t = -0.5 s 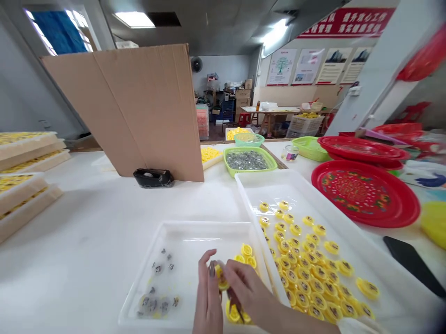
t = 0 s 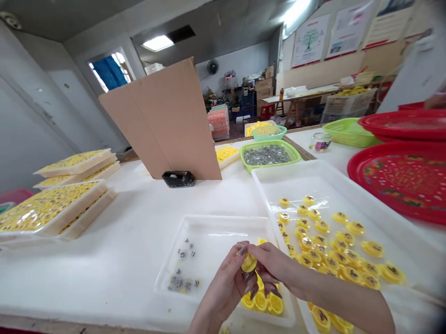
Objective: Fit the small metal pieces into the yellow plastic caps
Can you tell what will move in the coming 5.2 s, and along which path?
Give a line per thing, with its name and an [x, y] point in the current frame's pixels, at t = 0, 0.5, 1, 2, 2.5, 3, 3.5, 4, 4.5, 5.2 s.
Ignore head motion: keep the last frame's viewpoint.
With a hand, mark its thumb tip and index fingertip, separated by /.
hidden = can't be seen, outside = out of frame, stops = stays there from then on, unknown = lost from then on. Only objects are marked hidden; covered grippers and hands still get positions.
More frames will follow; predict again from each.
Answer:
yellow plastic cap with metal insert: [249, 262] [257, 259] [286, 204] hidden hidden hidden hidden hidden hidden hidden
yellow plastic cap: hidden hidden hidden hidden [240, 270] [227, 260] [228, 263] [226, 262] [244, 257] hidden
small metal piece on clear disc: hidden hidden hidden [191, 253] [221, 240] [235, 257] [230, 262] [226, 261] [244, 254] hidden
left hand: [245, 249]/[250, 250] [259, 254]/[250, 241] [235, 272]/[244, 256] [250, 291]/[242, 268] [241, 280]/[240, 263] [230, 266]/[232, 258] [234, 276]/[235, 251] [230, 263]/[221, 249] [249, 264]/[231, 243] [247, 262]/[253, 256]
right hand: [242, 241]/[258, 269] [252, 248]/[265, 256] [290, 207]/[294, 211] [193, 259]/[199, 250] [221, 246]/[218, 238] [235, 265]/[231, 252] [237, 269]/[224, 252] [235, 274]/[223, 246] [243, 246]/[247, 248] [269, 186]/[273, 191]

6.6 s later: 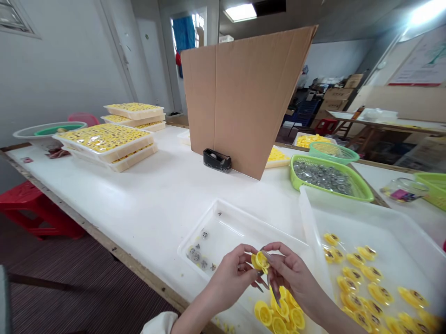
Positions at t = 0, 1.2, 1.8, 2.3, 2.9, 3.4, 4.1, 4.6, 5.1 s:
yellow plastic cap: [260, 262] [254, 260] [255, 262] [255, 263] [261, 266] [266, 272] [260, 270] [264, 266] [306, 246]
small metal piece on clear disc: [267, 260] [279, 265] [273, 268] [275, 282] [265, 264] [269, 273] [262, 269] [264, 264] hidden
left hand: [264, 272]/[261, 258] [252, 257]/[260, 252] [253, 260]/[261, 255] [253, 258]/[259, 256] [257, 259]/[269, 260] [272, 285]/[277, 267] [260, 264]/[266, 267] [261, 260]/[258, 253] [210, 233]/[215, 232]
right hand: [267, 253]/[264, 254] [283, 258]/[282, 261] [280, 275]/[281, 254] [282, 276]/[275, 249] [276, 271]/[260, 251] [273, 281]/[266, 262] [271, 269]/[263, 249] [272, 267]/[264, 254] unknown

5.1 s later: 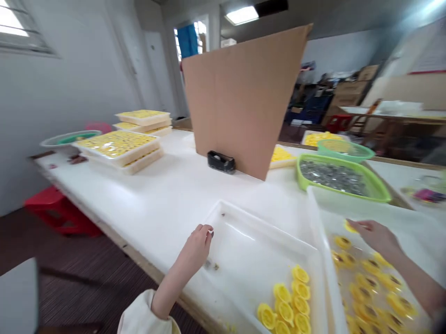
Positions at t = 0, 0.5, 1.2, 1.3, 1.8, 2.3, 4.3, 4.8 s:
yellow plastic cap: [307, 248] [342, 234] hidden hidden hidden hidden hidden hidden
yellow plastic cap: hidden hidden hidden hidden [274, 284] [278, 279] [325, 255] [355, 240]
small metal piece on clear disc: hidden hidden [273, 262] [282, 260] [313, 269] [282, 279] [326, 253] hidden
left hand: [210, 234]/[216, 233] [215, 280]/[221, 263] [270, 262]/[265, 246] [277, 262]/[274, 244] [272, 294]/[282, 284] [280, 290]/[285, 277] [284, 307]/[270, 254] [209, 241]/[214, 235]

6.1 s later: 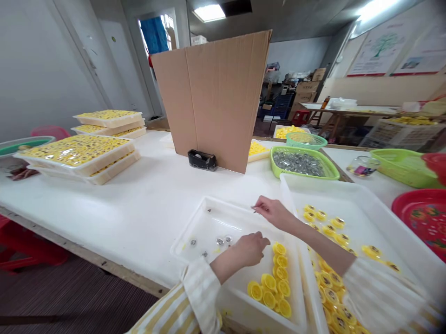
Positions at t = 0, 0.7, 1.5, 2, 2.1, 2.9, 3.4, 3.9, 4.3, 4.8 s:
yellow plastic cap: [279, 250] [271, 244] [277, 266] [274, 271] [273, 267] hidden hidden hidden hidden hidden
small metal piece on clear disc: [254, 210] [287, 238] [280, 264] hidden hidden hidden hidden hidden hidden hidden
small metal piece on clear disc: hidden hidden hidden hidden hidden hidden hidden hidden [264, 223] [287, 235]
left hand: [262, 256]/[270, 245] [275, 253]/[272, 240] [291, 291]/[287, 258] [276, 276]/[282, 264] [272, 273]/[277, 259] [257, 252]/[260, 244] [268, 275]/[271, 268] [270, 299]/[273, 288] [274, 266]/[282, 256] [268, 258]/[270, 243]
right hand: [254, 207]/[256, 211] [288, 235]/[290, 249] [283, 264]/[284, 280] [280, 271]/[279, 286] [280, 268]/[278, 280] [313, 233]/[323, 242] [309, 230]/[313, 232] [226, 252]/[231, 245] [261, 222]/[267, 226] [287, 233]/[288, 234]

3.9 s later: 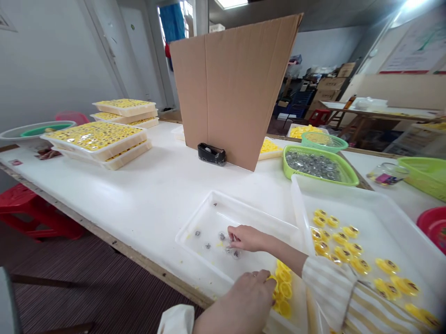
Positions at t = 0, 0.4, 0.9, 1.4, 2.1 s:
yellow plastic cap: hidden hidden [271, 251] [274, 257] [286, 271]
small metal piece on clear disc: hidden [271, 223] [296, 237] [282, 255] [291, 273]
left hand: [271, 298]/[275, 288] [277, 266]/[287, 258] [272, 258]/[275, 243] [285, 269]/[276, 254] [292, 283]/[293, 270]
right hand: [230, 247]/[235, 240] [269, 222]/[274, 226] [296, 235]/[296, 237] [286, 252]/[276, 242] [298, 272]/[292, 251]

